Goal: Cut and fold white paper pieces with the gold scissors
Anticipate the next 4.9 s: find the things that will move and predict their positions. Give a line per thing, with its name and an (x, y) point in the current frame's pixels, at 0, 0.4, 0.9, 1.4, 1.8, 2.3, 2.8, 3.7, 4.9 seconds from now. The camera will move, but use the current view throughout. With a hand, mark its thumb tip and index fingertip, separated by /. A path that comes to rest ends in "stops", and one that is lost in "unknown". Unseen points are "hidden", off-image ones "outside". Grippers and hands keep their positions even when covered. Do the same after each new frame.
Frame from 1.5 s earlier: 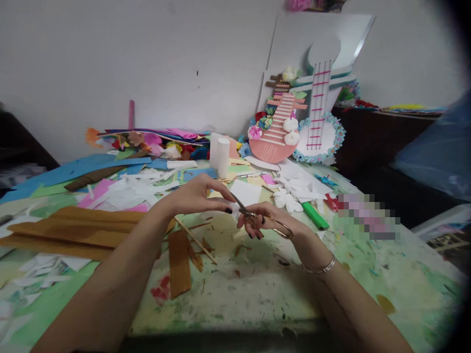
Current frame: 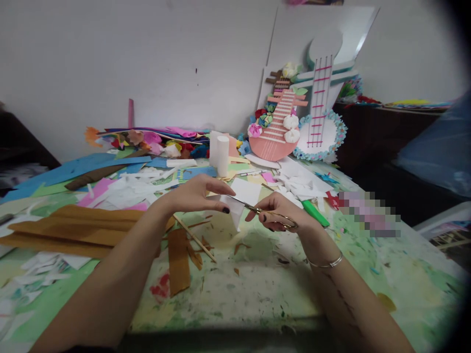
white paper sheet: (234, 211) (232, 215) (228, 217) (230, 219) (230, 219) (231, 219) (221, 206) (218, 199) (218, 204)
left hand: (229, 210)/(235, 199) (226, 202)/(230, 199) (222, 204)/(231, 205) (227, 209)/(234, 211) (228, 211)/(235, 213) (226, 210)/(233, 212) (209, 191)/(209, 190) (212, 186)/(211, 181) (213, 189)/(212, 185)
right hand: (256, 218)/(247, 221) (259, 219)/(250, 223) (265, 222)/(251, 229) (265, 226)/(250, 233) (263, 227)/(250, 234) (260, 227)/(251, 233) (263, 216)/(253, 224) (265, 217)/(248, 202) (271, 212)/(237, 191)

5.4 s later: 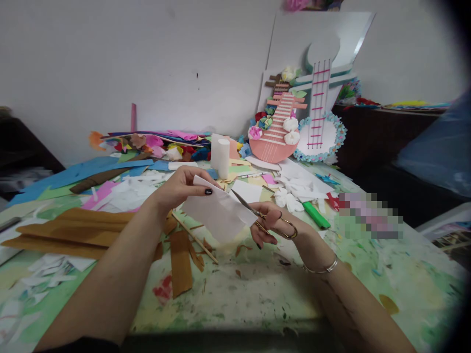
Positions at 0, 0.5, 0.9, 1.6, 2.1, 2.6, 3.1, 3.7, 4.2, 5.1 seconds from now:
gold scissors: (263, 219) (258, 221) (258, 220) (255, 219) stops
white paper sheet: (218, 212) (217, 217) (217, 219) (217, 216) (219, 216) (218, 214) (218, 209) (222, 218) (220, 226) (221, 219)
left hand: (211, 192)/(212, 188) (211, 196)/(210, 193) (210, 196)/(209, 192) (222, 205)/(222, 186) (225, 201)/(225, 185) (224, 200)/(224, 184) (220, 192)/(219, 187) (221, 197)/(222, 196) (223, 198)/(221, 199) (216, 192)/(217, 193)
right hand: (263, 220)/(239, 220) (258, 221)/(232, 214) (263, 215)/(234, 222) (262, 217)/(244, 227) (264, 218)/(239, 221) (263, 218)/(241, 226) (255, 216)/(250, 230) unknown

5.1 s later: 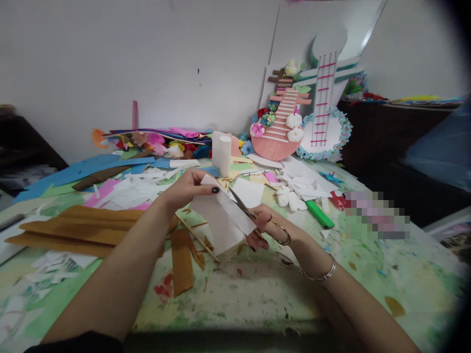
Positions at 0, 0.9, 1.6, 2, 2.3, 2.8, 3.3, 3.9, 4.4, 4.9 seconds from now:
white paper sheet: (222, 218) (227, 220) (223, 224) (224, 217) (224, 221) (223, 225) (221, 231) (217, 234) (215, 238) (214, 241)
left hand: (217, 190)/(218, 191) (227, 202)/(225, 195) (226, 202)/(221, 194) (218, 193)/(218, 191) (221, 196)/(221, 193) (224, 200)/(223, 197) (226, 204)/(227, 200) (228, 207)/(228, 205) (228, 209)/(230, 206) (231, 212)/(232, 209)
right hand: (261, 217)/(256, 240) (258, 215)/(249, 241) (254, 221)/(249, 237) (259, 217)/(254, 235) (254, 216)/(251, 241) (252, 221)/(248, 238) (249, 218)/(250, 240) (249, 221)/(250, 239) stops

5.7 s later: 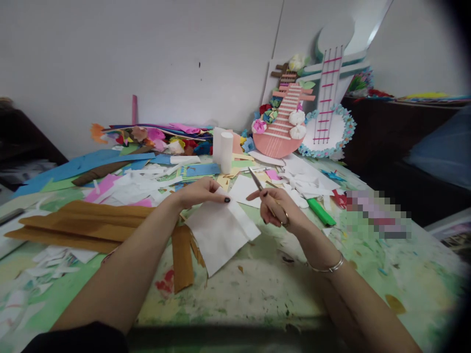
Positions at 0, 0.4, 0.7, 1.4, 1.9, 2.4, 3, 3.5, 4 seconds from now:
gold scissors: (266, 196) (281, 211) (280, 221) (281, 229) stops
white paper sheet: (217, 233) (210, 238) (188, 191) (255, 206) (251, 192) stops
white paper strip: (244, 220) (230, 214) (199, 170) (204, 179) (209, 189) stops
left hand: (230, 201)/(224, 206) (213, 212)/(208, 208) (186, 176)/(181, 175) (245, 187)/(250, 189) (239, 197)/(239, 187) (230, 194)/(236, 193) (244, 203)/(244, 208) stops
right hand: (257, 192)/(251, 203) (288, 219)/(277, 209) (296, 220)/(273, 218) (266, 185)/(257, 192) (264, 199)/(267, 180) (272, 198)/(267, 188) (267, 195)/(261, 184) (271, 199)/(265, 193) (269, 200)/(263, 195)

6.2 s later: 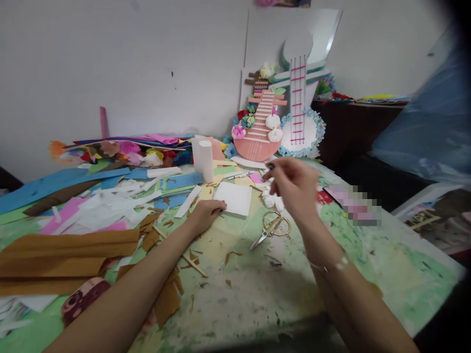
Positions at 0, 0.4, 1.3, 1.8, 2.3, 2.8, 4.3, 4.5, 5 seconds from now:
white paper sheet: (233, 199) (233, 199) (234, 200) (234, 199) (234, 199) (234, 198) (238, 213) (239, 206) (238, 199)
left hand: (220, 208)/(226, 211) (221, 208)/(228, 212) (225, 213)/(238, 211) (223, 212)/(235, 208) (225, 212)/(233, 210) (224, 211)/(228, 212) (229, 206)/(229, 194) (225, 204)/(218, 186) (218, 202)/(220, 200)
right hand: (271, 172)/(263, 170) (254, 194)/(253, 199) (255, 195)/(254, 193) (255, 195)/(254, 193) (254, 195)/(252, 195) (253, 190)/(251, 190) (249, 195)/(251, 193) (251, 191)/(255, 188) (257, 197)/(252, 195)

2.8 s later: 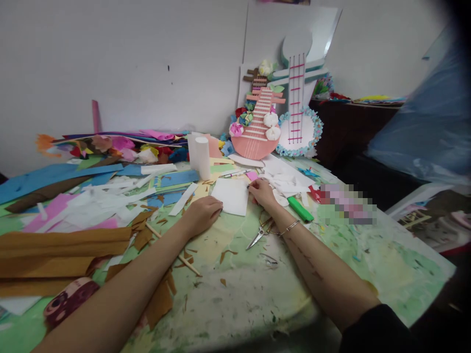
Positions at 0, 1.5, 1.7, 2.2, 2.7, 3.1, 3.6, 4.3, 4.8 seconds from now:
white paper sheet: (230, 196) (234, 211) (235, 204) (234, 198) stops
left hand: (219, 209)/(224, 211) (225, 204)/(225, 192) (221, 202)/(214, 184) (213, 200)/(215, 198) (212, 201)/(218, 197) (215, 207)/(214, 194) (206, 209)/(210, 203) (199, 205)/(205, 201) (203, 210)/(221, 203)

